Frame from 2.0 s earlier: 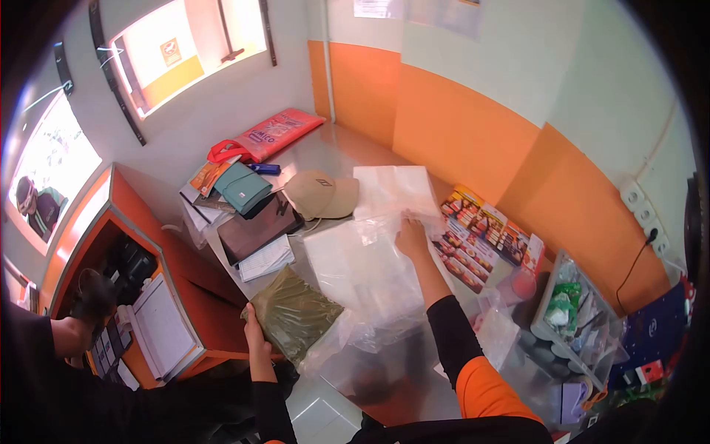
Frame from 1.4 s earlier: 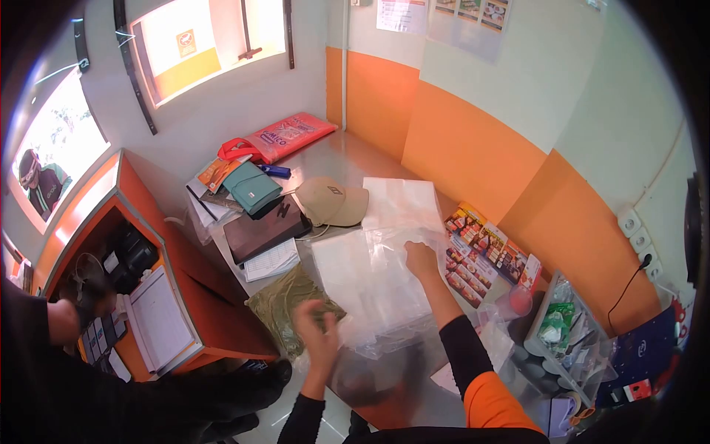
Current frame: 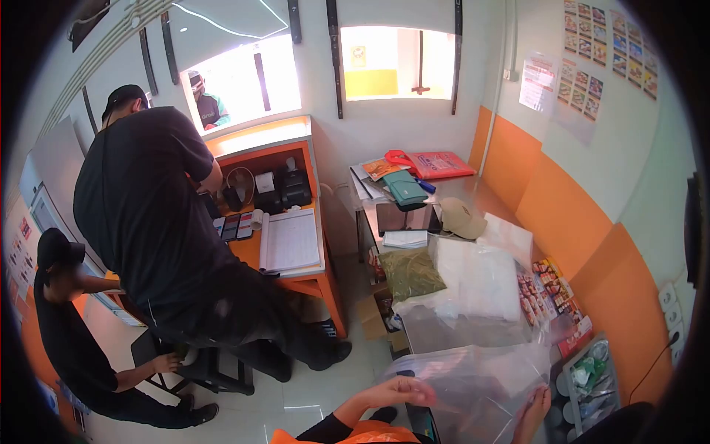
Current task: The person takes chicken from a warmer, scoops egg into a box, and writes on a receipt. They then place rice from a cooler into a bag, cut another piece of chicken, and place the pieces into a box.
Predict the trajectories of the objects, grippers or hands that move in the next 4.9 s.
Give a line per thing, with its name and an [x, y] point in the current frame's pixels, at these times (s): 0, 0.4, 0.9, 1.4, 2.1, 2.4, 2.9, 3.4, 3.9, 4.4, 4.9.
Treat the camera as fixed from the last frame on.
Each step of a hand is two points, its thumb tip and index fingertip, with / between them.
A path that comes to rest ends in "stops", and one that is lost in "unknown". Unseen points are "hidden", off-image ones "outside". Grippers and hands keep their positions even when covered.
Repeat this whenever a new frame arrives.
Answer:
clear plastic carrier bag: [477, 388] outside outside outside outside outside outside outside outside outside outside
left hand: [418, 397]/[434, 389] [447, 435]/[450, 435] outside outside outside [474, 434]/[477, 430] outside outside [473, 440]/[494, 418] [496, 440]/[500, 425] outside
right hand: [544, 386]/[536, 390] [541, 441]/[548, 441] outside outside outside outside outside outside outside outside outside

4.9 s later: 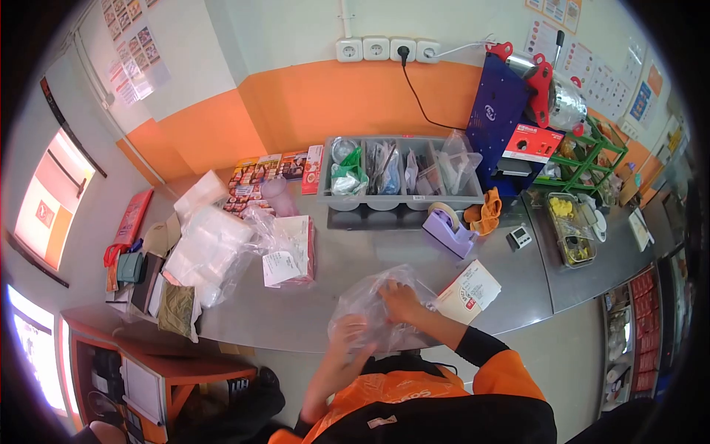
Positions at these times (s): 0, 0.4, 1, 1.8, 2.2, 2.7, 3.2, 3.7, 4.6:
clear plastic carrier bag: [377, 309] [371, 298] [375, 309] [380, 293] [374, 297] [374, 297] [374, 297] [379, 299] [373, 285]
cream and red food box with receipt: [468, 293] [468, 293] [468, 293] [468, 293] [468, 293] [468, 293] [468, 293] [466, 296] [472, 323]
small clear sauce packet: hidden hidden hidden hidden hidden [343, 182] [364, 157] hidden hidden
left hand: [373, 344]/[367, 324] [350, 309]/[343, 281] [350, 323]/[345, 293] [397, 319]/[390, 291] [415, 344]/[413, 333] [399, 331]/[403, 321] [357, 252]/[358, 244] [374, 313]/[369, 304] [459, 341]/[451, 319]
right hand: [386, 314]/[386, 293] [405, 307]/[390, 269] [402, 306]/[391, 282] [357, 175]/[360, 170] [341, 180]/[340, 183] [348, 177]/[348, 178] [370, 159]/[373, 160] [487, 275]/[503, 265] [488, 331]/[494, 335]

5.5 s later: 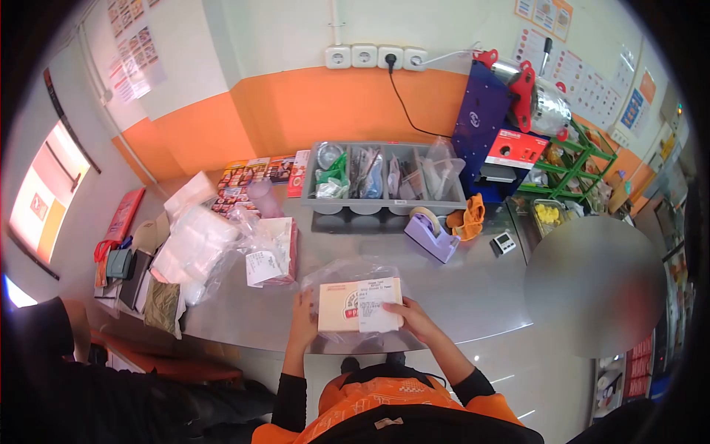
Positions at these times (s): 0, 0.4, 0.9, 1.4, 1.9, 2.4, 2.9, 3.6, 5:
clear plastic carrier bag: [353, 291] [353, 291] [340, 283] [329, 275] [331, 320] [346, 321] [348, 328] [326, 313] [371, 296]
cream and red food box with receipt: [359, 305] [339, 293] [332, 277] [324, 288] [330, 315] [339, 304] [328, 315] [327, 322] [365, 301]
left hand: [315, 316]/[310, 289] [315, 319]/[311, 284] [308, 305]/[297, 278] [261, 258]/[267, 247] [274, 358]/[250, 318] [311, 340]/[308, 338] [341, 343]/[322, 311] [318, 253]/[307, 231] [377, 304]/[377, 293]
right hand: [387, 305]/[385, 300] [366, 317]/[374, 282] [369, 277]/[391, 244] [388, 207]/[383, 191] [411, 293]/[402, 258] [379, 318]/[380, 316] [391, 296]/[389, 282] [310, 284]/[302, 264] [385, 306]/[368, 270]

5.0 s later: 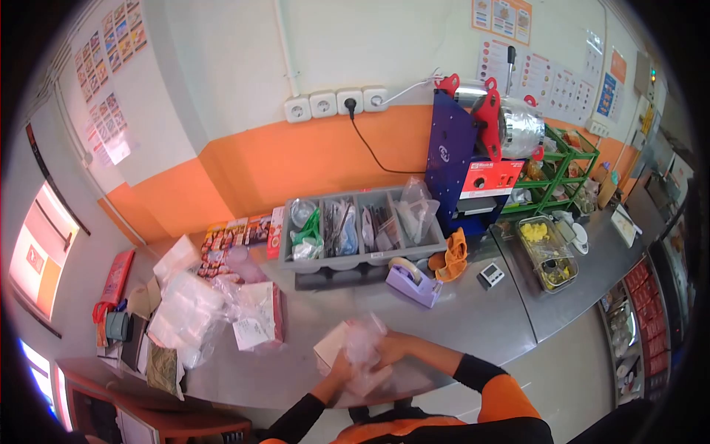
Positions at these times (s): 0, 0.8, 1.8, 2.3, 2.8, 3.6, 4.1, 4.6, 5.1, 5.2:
clear plastic carrier bag: [357, 353] [324, 353] [325, 354] [332, 349] [335, 347] [336, 362] [325, 357] stops
cream and red food box with receipt: [352, 359] [338, 359] stops
left hand: [365, 358]/[364, 347] [323, 338]/[331, 339] [329, 352]/[328, 349] [334, 350]/[328, 342] [338, 348]/[321, 331] [337, 363]/[323, 353] [324, 353]/[322, 349] [321, 365]/[323, 357] [275, 416]/[272, 401] [272, 413]/[267, 397]
right hand: [371, 362]/[349, 330] [408, 247]/[409, 250] [399, 277]/[400, 275] [346, 369]/[347, 368] [335, 382]/[337, 377] [339, 366]/[343, 364] [335, 366]/[337, 364] [334, 357]/[331, 356] [329, 355]/[332, 354] [328, 353]/[330, 352]

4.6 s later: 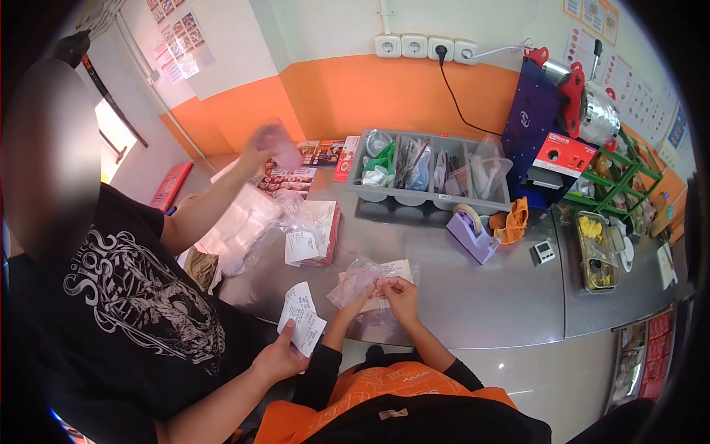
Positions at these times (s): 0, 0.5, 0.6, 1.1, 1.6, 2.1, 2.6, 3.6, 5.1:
white paper receipts: [302, 317] [302, 317] [302, 317] [302, 317] [285, 301] [484, 312] [638, 377] [630, 286] [629, 281]
left hand: [367, 289]/[370, 282] [307, 330]/[309, 312] [305, 325]/[306, 307] [300, 326]/[297, 308] [298, 324]/[297, 306] [360, 278]/[356, 259] [634, 368]/[645, 353] [629, 289]/[631, 279] [649, 286]/[646, 277]
right hand: [382, 283]/[379, 282] [378, 280]/[380, 280] [377, 278]/[379, 277] [389, 287]/[391, 288] [290, 293]/[293, 290] [491, 309]/[489, 306] [642, 374]/[641, 370] [631, 284]/[632, 277] [651, 254]/[650, 255]

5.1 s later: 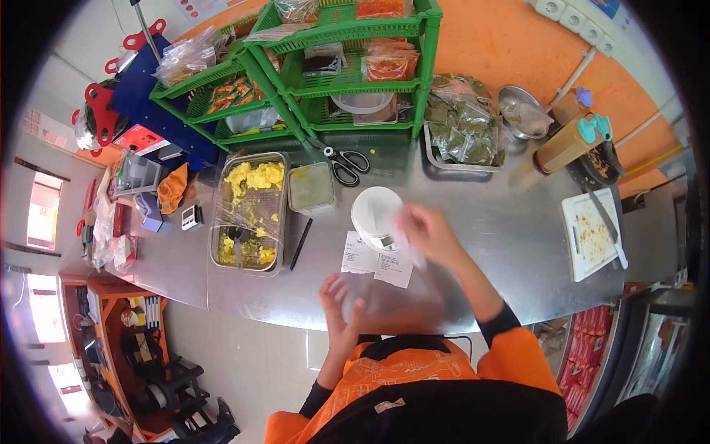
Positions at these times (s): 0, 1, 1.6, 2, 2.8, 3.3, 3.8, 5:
thin clear plastic glove: [408, 244] [407, 366] [452, 429] outside outside [543, 422] outside hidden
left hand: [363, 300]/[340, 277] [386, 357]/[405, 350] [423, 422]/[447, 420] outside outside [525, 442]/[545, 436] outside unknown
right hand: [401, 223]/[398, 224] [416, 384]/[425, 380] [428, 442]/[436, 434] outside outside/[516, 439] [548, 423]/[547, 410] outside unknown

